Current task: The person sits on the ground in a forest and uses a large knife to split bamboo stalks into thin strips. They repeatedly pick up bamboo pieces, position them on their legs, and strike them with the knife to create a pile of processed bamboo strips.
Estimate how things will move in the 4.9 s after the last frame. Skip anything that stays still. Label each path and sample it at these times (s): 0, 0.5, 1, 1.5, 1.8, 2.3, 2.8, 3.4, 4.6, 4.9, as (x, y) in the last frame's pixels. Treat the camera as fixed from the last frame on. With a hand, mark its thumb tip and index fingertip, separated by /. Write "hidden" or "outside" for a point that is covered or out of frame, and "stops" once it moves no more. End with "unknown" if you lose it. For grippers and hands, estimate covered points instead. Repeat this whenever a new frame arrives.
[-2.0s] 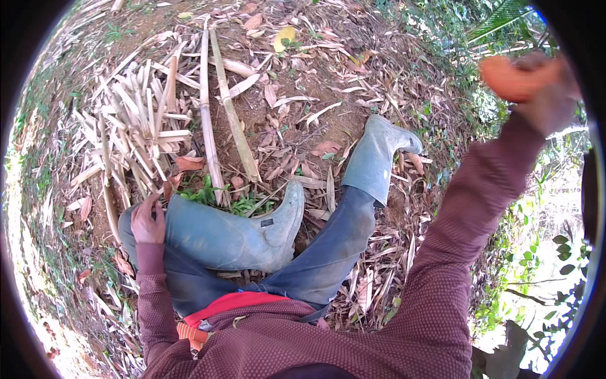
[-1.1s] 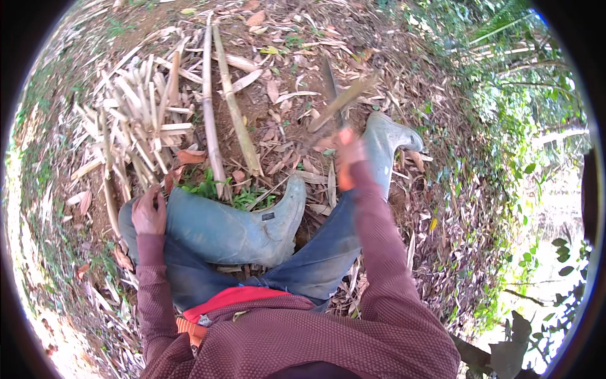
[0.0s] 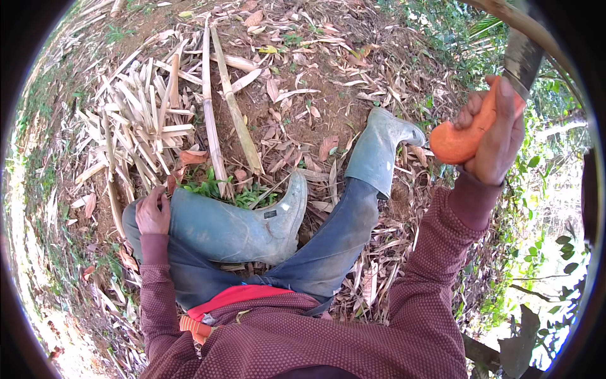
large knife with orange handle: (511, 81) (443, 69) (301, 96) (498, 53) (337, 59) (483, 14) (434, 30) (403, 37) (344, 81) (342, 81)
short bamboo piece: (526, 27) (442, 14) (293, 66) (324, 52) (339, 45) (392, 17) outside (415, 20) (348, 68) (346, 61)
left hand: (163, 196)/(162, 190) (163, 195)/(162, 188) (164, 192)/(164, 187) (162, 199)/(161, 193) (166, 191)/(165, 187) (163, 198)/(162, 192) (166, 196)/(165, 192) (167, 191)/(167, 186) (164, 194)/(163, 189) (174, 173)/(168, 159)
right hand: (473, 92)/(456, 92) (432, 71)/(422, 69) (306, 121)/(318, 121) (487, 38)/(490, 30) (331, 73)/(339, 81) (453, 34)/(455, 29) (422, 35)/(420, 35) (396, 58)/(389, 64) (352, 98)/(350, 104) (334, 114)/(346, 119)

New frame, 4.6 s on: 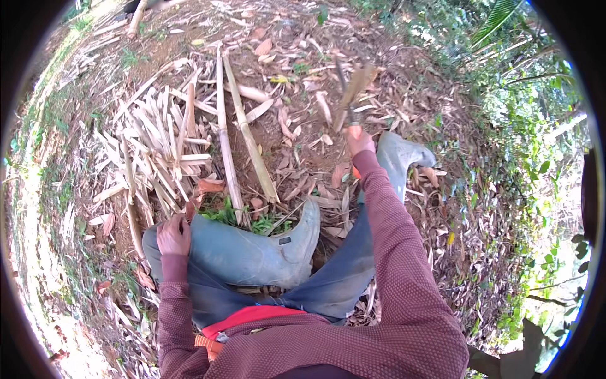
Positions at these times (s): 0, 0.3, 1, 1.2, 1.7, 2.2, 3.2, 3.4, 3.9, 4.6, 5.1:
large knife with orange handle: (349, 109) (345, 111) (343, 158) (343, 158) (343, 158) (343, 158) (343, 158) (343, 158) (323, 154) (308, 131) (536, 74)
short bamboo piece: (352, 95) (349, 90) (363, 126) (374, 130) (368, 136) (351, 146) (333, 137) (328, 137) (311, 133) (302, 97) (345, 99)
left hand: (182, 221)/(182, 217) (192, 203)/(186, 190) (361, 140)/(356, 122) (377, 145)/(372, 125) (376, 143)/(368, 131) (372, 129)/(358, 130) (353, 106)/(340, 108) (345, 103)/(332, 105) (326, 111)/(314, 111) (221, 195)/(199, 169) (180, 232)/(174, 219)
right hand: (358, 124)/(357, 130) (341, 143)/(353, 146) (388, 107)/(378, 101) (383, 93)/(378, 105) (383, 110)/(377, 112) (397, 118)/(370, 112) (345, 83)/(334, 94) (338, 81)/(326, 92) (324, 180)/(335, 162) (302, 152)/(312, 150) (502, 57)/(497, 54)

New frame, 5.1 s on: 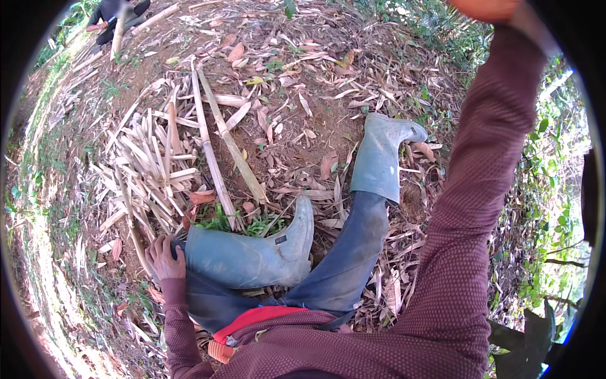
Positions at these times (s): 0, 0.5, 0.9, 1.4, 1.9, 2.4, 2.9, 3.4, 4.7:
large knife with orange handle: (488, 8) (341, 102) (350, 109) (348, 126) (350, 123) (350, 120) (371, 110) (444, 36) (350, 178)
short bamboo piece: (312, 89) (348, 87) (358, 99) (354, 111) (354, 110) (355, 108) (380, 86) hidden (283, 147)
left hand: (176, 248)/(168, 237) (174, 250)/(167, 240) (174, 249)/(168, 240) (175, 248)/(169, 241) (176, 248)/(170, 241) (175, 246)/(171, 241) (156, 241)/(155, 239) (153, 246)/(153, 246) (284, 186)/(277, 172)
right hand: (450, 3)/(445, 2) (330, 132)/(336, 133) (333, 141)/(337, 143) (335, 160)/(340, 159) (343, 155)/(347, 159) (345, 155)/(349, 157) (366, 137)/(370, 139) (398, 55)/(408, 47) (347, 212)/(343, 204)

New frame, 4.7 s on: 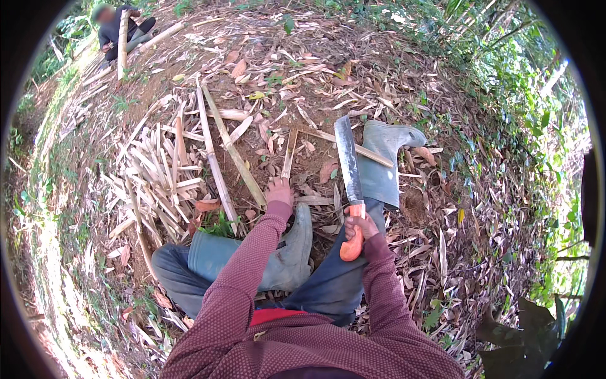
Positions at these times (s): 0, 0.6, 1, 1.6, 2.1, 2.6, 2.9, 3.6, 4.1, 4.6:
large knife with orange handle: (351, 185) (351, 179) (315, 166) (303, 184) (306, 196) (298, 166) (301, 143) (276, 132) (269, 123) (274, 120)
short bamboo piece: (289, 156) (273, 161) (264, 162) (261, 174) (251, 171) (233, 157) (264, 148) (274, 146) (271, 146) (268, 121)
left hand: (291, 195)/(283, 181) (267, 180)/(274, 172) (261, 180)/(264, 177) (261, 200)/(261, 198) (279, 219)/(276, 205) (234, 159)/(231, 144) (270, 159)/(271, 145) (281, 164)/(282, 152) (281, 160)/(279, 151) (208, 210)/(197, 193)
right hand: (350, 219)/(347, 211) (346, 216)/(346, 207) (325, 208)/(323, 198) (305, 227)/(310, 221) (290, 246)/(298, 237) (303, 215)/(317, 200) (302, 196)/(315, 176) (288, 181)/(301, 161) (288, 171)/(301, 146) (293, 160)/(303, 144)

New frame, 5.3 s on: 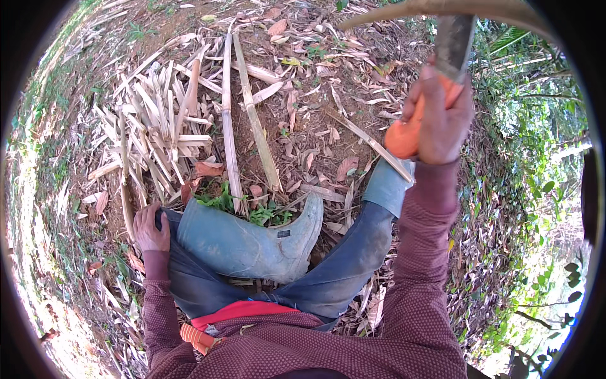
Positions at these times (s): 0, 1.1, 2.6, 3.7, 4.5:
large knife with orange handle: (449, 66) (382, 242) (381, 231) (388, 238) (391, 231)
short bamboo piece: (450, 8) (304, 152) (154, 112) (171, 109) (171, 109)
flat split bamboo strip: (369, 142) (369, 142) (369, 142) (377, 147) (310, 95)
left hand: (162, 214)/(157, 204) (294, 168)/(304, 168) (175, 127)/(193, 114) (356, 144)/(366, 131) (317, 107)/(318, 97)
right hand: (403, 85)/(407, 85) (366, 274)/(373, 266) (367, 263)/(375, 253) (373, 273)/(375, 266) (373, 260)/(381, 251)

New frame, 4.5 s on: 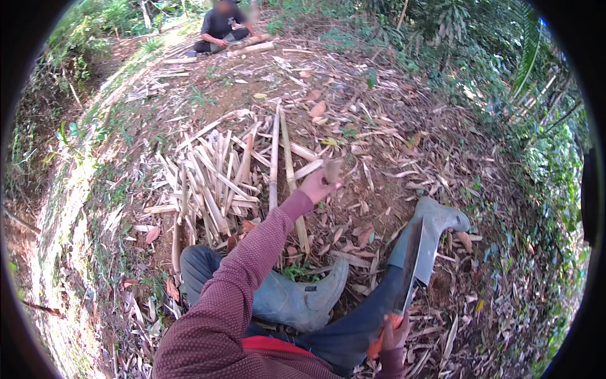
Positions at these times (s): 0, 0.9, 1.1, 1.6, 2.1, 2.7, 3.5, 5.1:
large knife with orange handle: (405, 289) (343, 182) (343, 185) (362, 181) (380, 177) (343, 203) (341, 204) (328, 216)
flat split bamboo strip: (331, 173) (328, 193) (328, 194) (340, 192) (349, 188) (318, 192) (327, 194) (325, 181)
left hand: (338, 183)/(339, 175) (332, 206)/(328, 200) (333, 206)/(329, 201) (341, 205)/(334, 202) (343, 204)/(337, 196) (337, 193)/(333, 180) (339, 189)/(336, 184) (312, 164)/(324, 164)
right hand: (387, 316)/(397, 308) (342, 231)/(360, 213) (340, 229)/(358, 213) (357, 229)/(372, 212) (366, 225)/(377, 211) (341, 240)/(351, 229) (339, 238)/(352, 226) (326, 241)/(337, 231)

